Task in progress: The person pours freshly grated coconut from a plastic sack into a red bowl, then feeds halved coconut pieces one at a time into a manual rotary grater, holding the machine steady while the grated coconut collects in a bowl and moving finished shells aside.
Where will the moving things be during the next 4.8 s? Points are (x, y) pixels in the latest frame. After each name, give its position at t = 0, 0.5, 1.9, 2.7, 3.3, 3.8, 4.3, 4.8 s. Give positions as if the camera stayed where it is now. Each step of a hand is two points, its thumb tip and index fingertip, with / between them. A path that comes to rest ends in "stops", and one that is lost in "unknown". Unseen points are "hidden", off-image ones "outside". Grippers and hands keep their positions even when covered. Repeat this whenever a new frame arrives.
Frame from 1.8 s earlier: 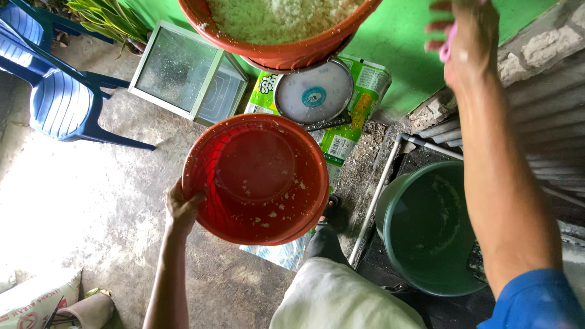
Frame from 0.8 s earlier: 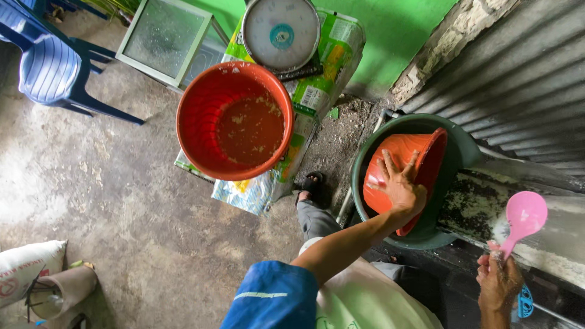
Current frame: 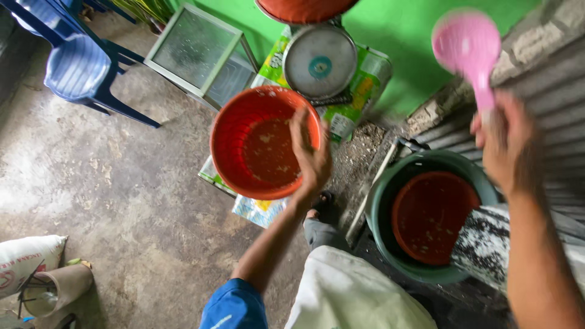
pink plastic scoop: (473, 60) hidden (467, 56) (444, 255) hidden hidden outside outside
clump of grated coconut: hidden hidden (443, 49) (404, 223) stops
left hand: (326, 124)/(307, 106) outside (312, 176)/(307, 161) (355, 229)/(360, 217) outside outside outside outside

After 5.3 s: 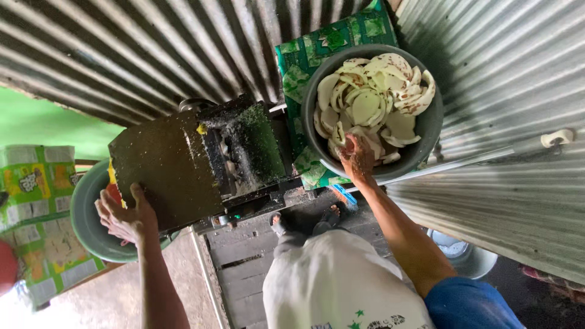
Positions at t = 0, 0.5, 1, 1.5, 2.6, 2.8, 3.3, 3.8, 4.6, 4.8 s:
white coconut piece: (362, 139) (354, 93) (251, 132) (241, 136) (242, 140) (243, 139) (242, 140) (252, 161) (250, 160) (246, 160)
left hand: (137, 184)/(100, 190) (138, 180)/(113, 185) (147, 180)/(121, 182) (149, 178)/(120, 181) (152, 180)/(119, 184) (152, 181)/(117, 184) (152, 179)/(112, 185) stops
right hand: (337, 145)/(345, 134) (366, 87)/(358, 89) (255, 134)/(249, 116) (246, 133)/(244, 123) (250, 139)/(251, 137) (249, 140)/(254, 138) (241, 141)/(244, 135) (266, 161)/(252, 150) (261, 164)/(254, 150) (255, 162)/(247, 149)

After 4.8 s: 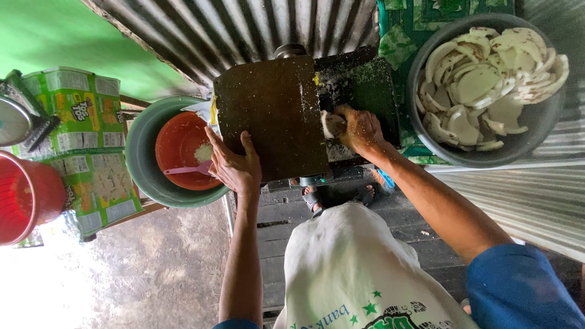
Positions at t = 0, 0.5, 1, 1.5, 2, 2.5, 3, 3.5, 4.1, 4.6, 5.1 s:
white coconut piece: (332, 124) (332, 123) (329, 118) (326, 115) (327, 112) (323, 114) stops
right hand: (342, 128)/(336, 113) (347, 127)/(342, 115) (344, 120)/(338, 112) (335, 115)/(333, 111) (339, 112)/(332, 110) (330, 113)/(330, 111) (330, 113)/(330, 111) (328, 112)/(328, 113) (325, 108)/(326, 110) (441, 120)/(465, 105) (459, 102)/(469, 88)

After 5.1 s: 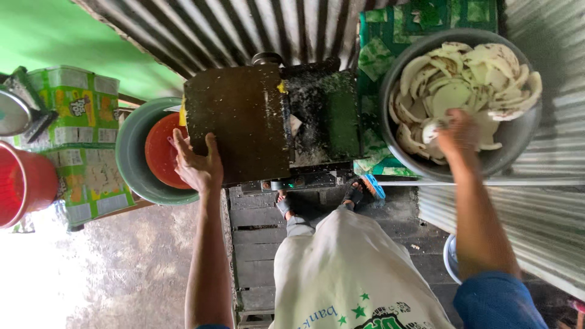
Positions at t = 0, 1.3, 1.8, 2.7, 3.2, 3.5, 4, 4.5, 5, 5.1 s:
white coconut piece: (433, 132) (310, 121) (307, 123) (305, 124) stops
right hand: (434, 117)/(444, 103) (319, 131)/(323, 114) (317, 133)/(320, 116) (315, 134)/(316, 117) (314, 134)/(315, 117) (312, 134)/(314, 117) stops

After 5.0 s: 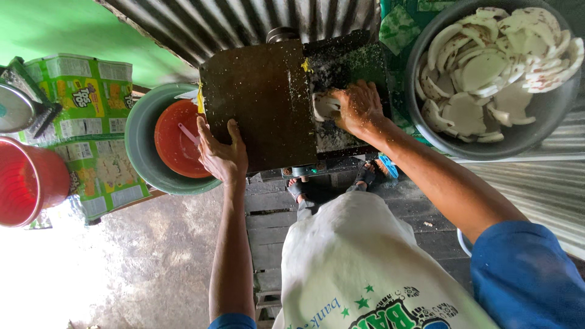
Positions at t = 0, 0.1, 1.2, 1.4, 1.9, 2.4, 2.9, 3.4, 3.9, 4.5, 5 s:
white coconut piece: (325, 106) (324, 106) (337, 83) (324, 84) (321, 84) (340, 116) (325, 117) (330, 101) (323, 100) stops
right hand: (338, 115)/(333, 95) (336, 114)/(333, 97) (349, 86)/(347, 68) (341, 85)/(335, 78) (336, 89)/(335, 85) (355, 121)/(348, 105) (334, 125)/(332, 109) (343, 103)/(336, 88) (339, 102)/(342, 104) (334, 108)/(334, 94) (338, 106)/(334, 99)

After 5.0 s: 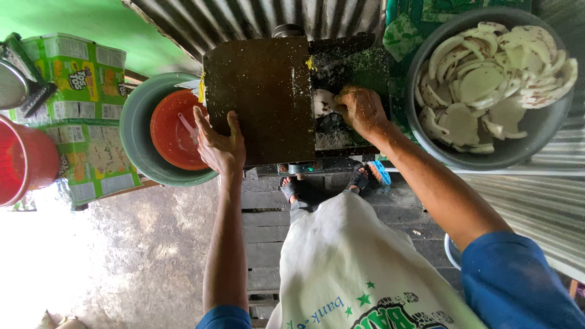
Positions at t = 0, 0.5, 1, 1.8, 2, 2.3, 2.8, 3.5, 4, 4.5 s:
right hand: (339, 109)/(336, 102) (344, 105)/(331, 99) (341, 101)/(332, 98) (330, 104)/(327, 96) (335, 104)/(330, 97) (334, 104)/(329, 99) (333, 100)/(326, 98) (330, 102)/(325, 101) (325, 105)/(319, 102) (430, 107)/(435, 97)

